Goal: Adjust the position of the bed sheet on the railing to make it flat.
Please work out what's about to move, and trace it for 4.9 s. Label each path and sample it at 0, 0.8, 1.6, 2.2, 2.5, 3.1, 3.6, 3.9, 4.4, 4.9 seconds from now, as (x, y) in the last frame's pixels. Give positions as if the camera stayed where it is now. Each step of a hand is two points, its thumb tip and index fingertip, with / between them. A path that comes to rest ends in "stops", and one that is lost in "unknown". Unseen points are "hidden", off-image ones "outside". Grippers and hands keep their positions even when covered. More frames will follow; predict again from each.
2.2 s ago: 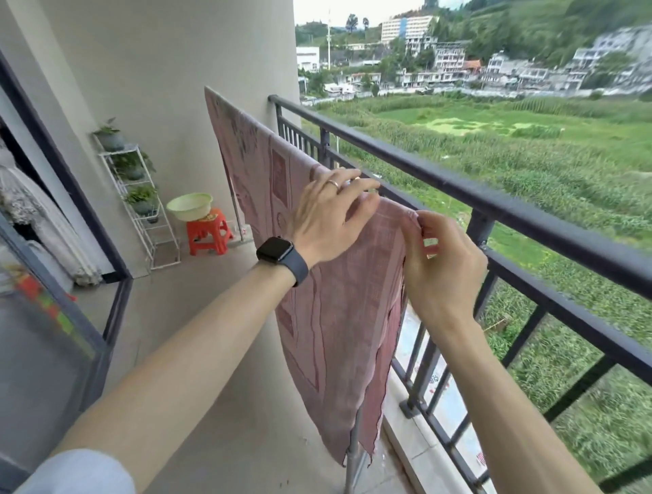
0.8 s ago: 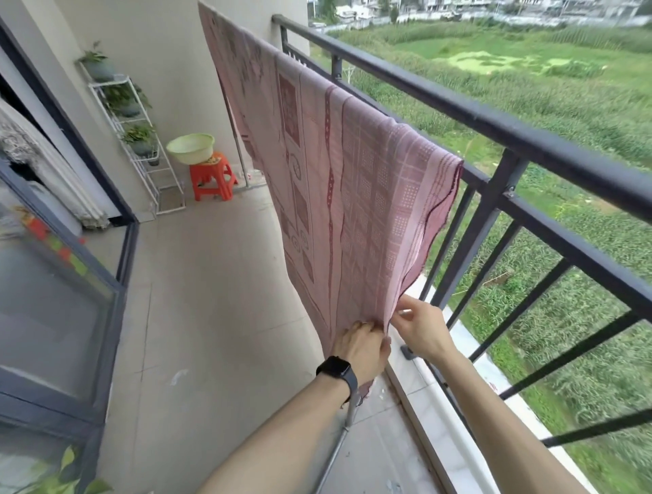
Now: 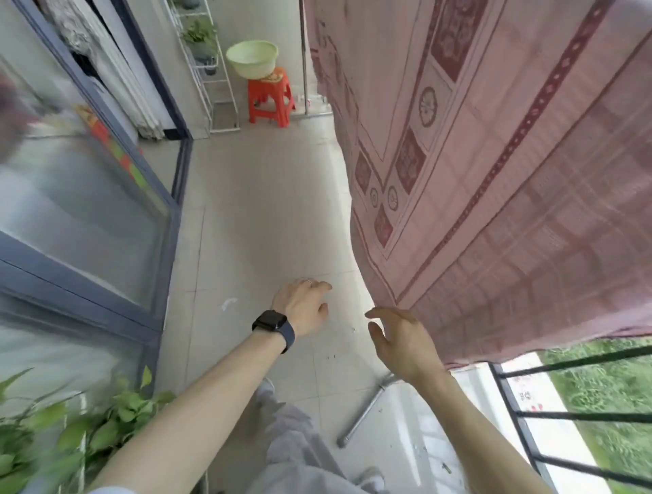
pink floral bed sheet: (458, 153) (458, 153) (458, 153) (458, 153) (458, 153) outside outside outside outside outside
left hand: (323, 303)/(329, 286) (180, 27)/(188, 18) outside outside outside outside outside outside outside outside
right hand: (373, 325)/(366, 313) (238, 35)/(238, 27) outside outside outside outside outside outside outside outside

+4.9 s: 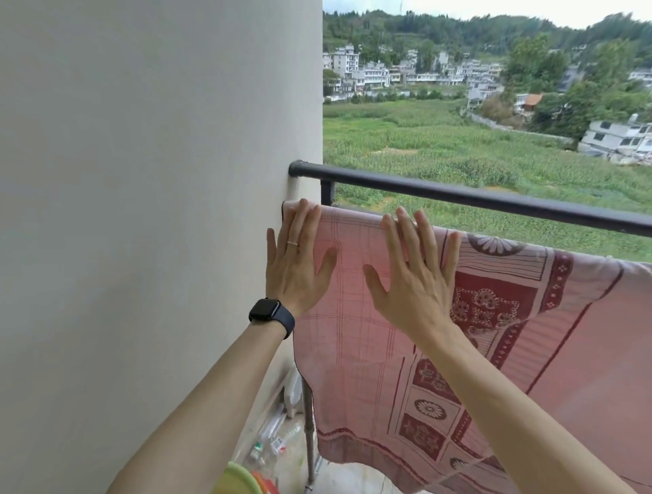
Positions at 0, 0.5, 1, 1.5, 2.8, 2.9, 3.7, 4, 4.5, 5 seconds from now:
pink floral bed sheet: (509, 362) (476, 350) (432, 368) (414, 335) (391, 322) (392, 328) (378, 308) (371, 312) (379, 321) (382, 308)
left hand: (331, 247)/(312, 207) (323, 318)/(317, 317) (274, 361)/(262, 372) (272, 254)/(281, 243) (277, 277)/(272, 278) (283, 279)/(273, 279) (292, 341)/(294, 313) (296, 333)/(311, 322) (295, 373)/(293, 366) (266, 372)/(272, 369)
right hand: (373, 262)/(397, 214) (327, 248)/(336, 204) (301, 235)/(322, 206) (291, 199)/(306, 209) (272, 230)/(293, 196) (271, 232)/(290, 189) (314, 330)/(296, 310) (327, 330)/(295, 317) (296, 327)/(286, 309) (295, 320)/(283, 305)

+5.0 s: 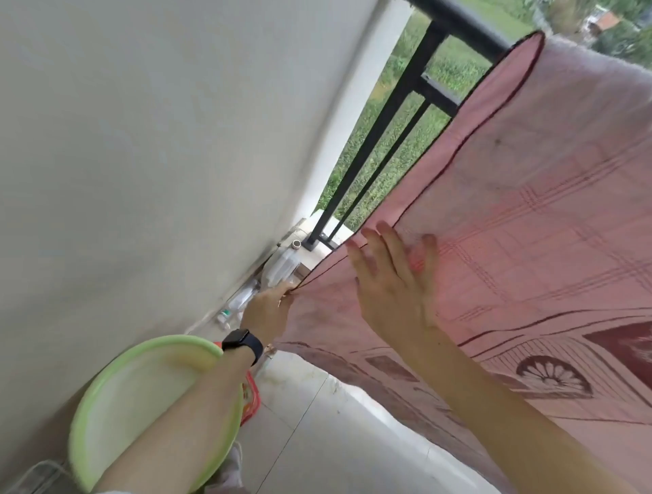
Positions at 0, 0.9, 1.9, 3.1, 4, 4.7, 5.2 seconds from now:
pink floral bed sheet: (509, 290) (637, 389) outside outside outside outside outside
left hand: (289, 293)/(295, 289) (426, 238)/(418, 216) outside outside outside outside outside
right hand: (375, 263)/(363, 235) (473, 253)/(458, 229) outside outside outside outside outside

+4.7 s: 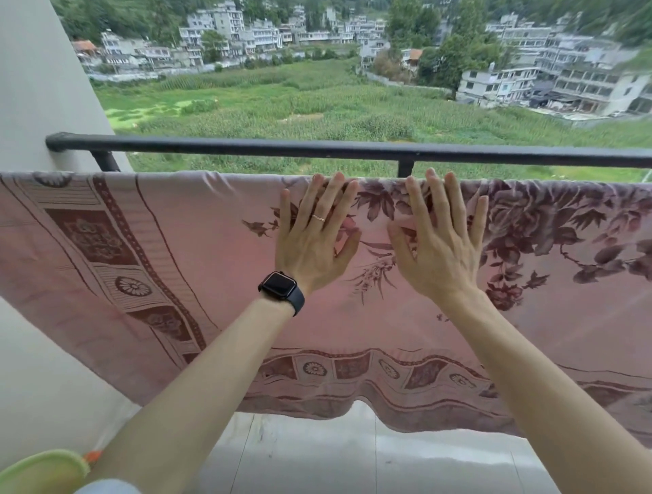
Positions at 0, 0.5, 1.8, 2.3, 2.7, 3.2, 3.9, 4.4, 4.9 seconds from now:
pink floral bed sheet: (397, 300) (402, 301) (375, 289) (397, 280) (405, 285) (415, 288) (425, 304) (520, 313) outside
left hand: (355, 228)/(347, 184) (363, 225)/(370, 183) (329, 336)/(326, 338) (338, 340)/(292, 331) (320, 343)/(314, 348) (318, 322)/(303, 304) (338, 193)/(332, 174) (433, 203)/(428, 181) outside/(648, 189)
right hand: (397, 224)/(419, 178) (404, 216)/(410, 176) (400, 345)/(400, 353) (409, 382)/(412, 387) (415, 415)/(418, 423) (401, 333)/(413, 314) (507, 198)/(528, 168) outside outside

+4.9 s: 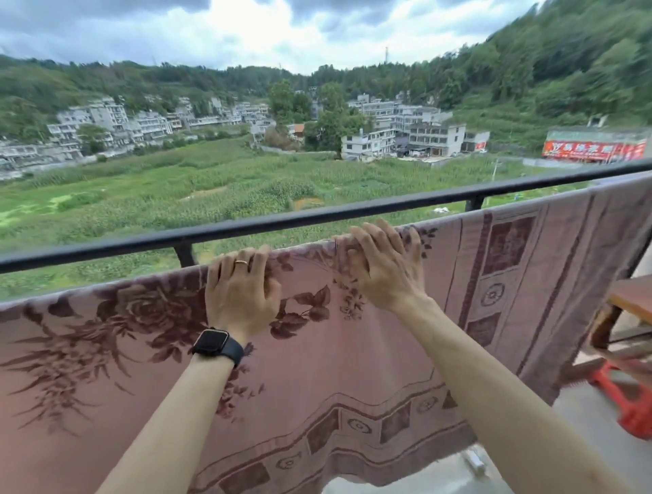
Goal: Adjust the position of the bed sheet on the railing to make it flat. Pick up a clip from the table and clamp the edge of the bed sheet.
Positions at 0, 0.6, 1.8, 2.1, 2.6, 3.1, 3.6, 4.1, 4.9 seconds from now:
pink floral bed sheet: (306, 367) (373, 342) (460, 319) (471, 312) (483, 307) (483, 312) (477, 307) (587, 358) (587, 358)
left hand: (268, 280)/(260, 257) (436, 213)/(422, 231) (600, 186)/(574, 194) outside/(636, 178) outside outside outside outside outside
right hand: (357, 251)/(352, 235) (486, 222)/(474, 210) outside outside/(646, 178) outside (644, 213)/outside (651, 212)/(648, 213) outside outside

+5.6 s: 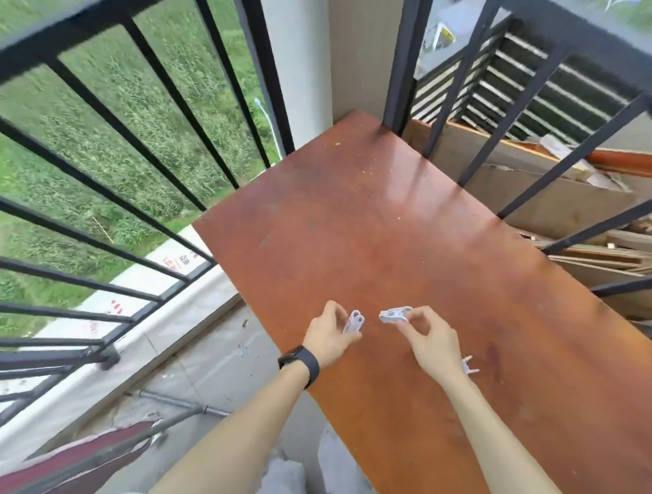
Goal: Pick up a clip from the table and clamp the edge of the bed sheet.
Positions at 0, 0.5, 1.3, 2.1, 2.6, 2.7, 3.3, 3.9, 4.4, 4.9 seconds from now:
pink floral bed sheet: (66, 463) (66, 463) outside outside outside outside outside outside outside outside
light gray clip: (395, 315) (89, 428) hidden hidden hidden hidden hidden hidden hidden hidden
light gray clip: (354, 323) (12, 459) hidden hidden hidden hidden outside outside (113, 438) (118, 425)
left hand: (360, 332)/(346, 319) (98, 443)/(82, 419) unknown
right hand: (398, 322)/(405, 324) (133, 425)/(131, 436) unknown

